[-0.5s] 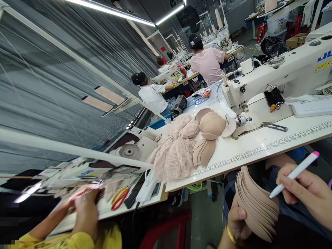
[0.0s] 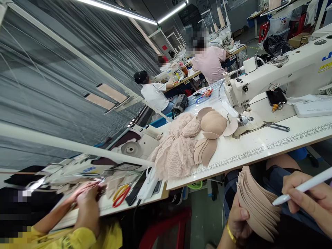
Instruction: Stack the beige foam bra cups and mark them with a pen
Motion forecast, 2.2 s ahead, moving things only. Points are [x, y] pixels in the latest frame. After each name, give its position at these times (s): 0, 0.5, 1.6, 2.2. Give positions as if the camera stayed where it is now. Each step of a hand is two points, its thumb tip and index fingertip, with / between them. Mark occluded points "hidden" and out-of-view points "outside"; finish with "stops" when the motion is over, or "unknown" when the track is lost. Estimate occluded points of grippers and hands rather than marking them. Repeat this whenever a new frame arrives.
white pen with pink end: [303, 187] [302, 181] [297, 179] [293, 187]
left hand: [249, 211]/[251, 172] [249, 213]/[255, 173] [252, 211]/[260, 176] [255, 212]/[259, 181]
right hand: [287, 187]/[284, 198] [284, 182]/[285, 196] [282, 182]/[279, 193] [276, 191]/[278, 206]

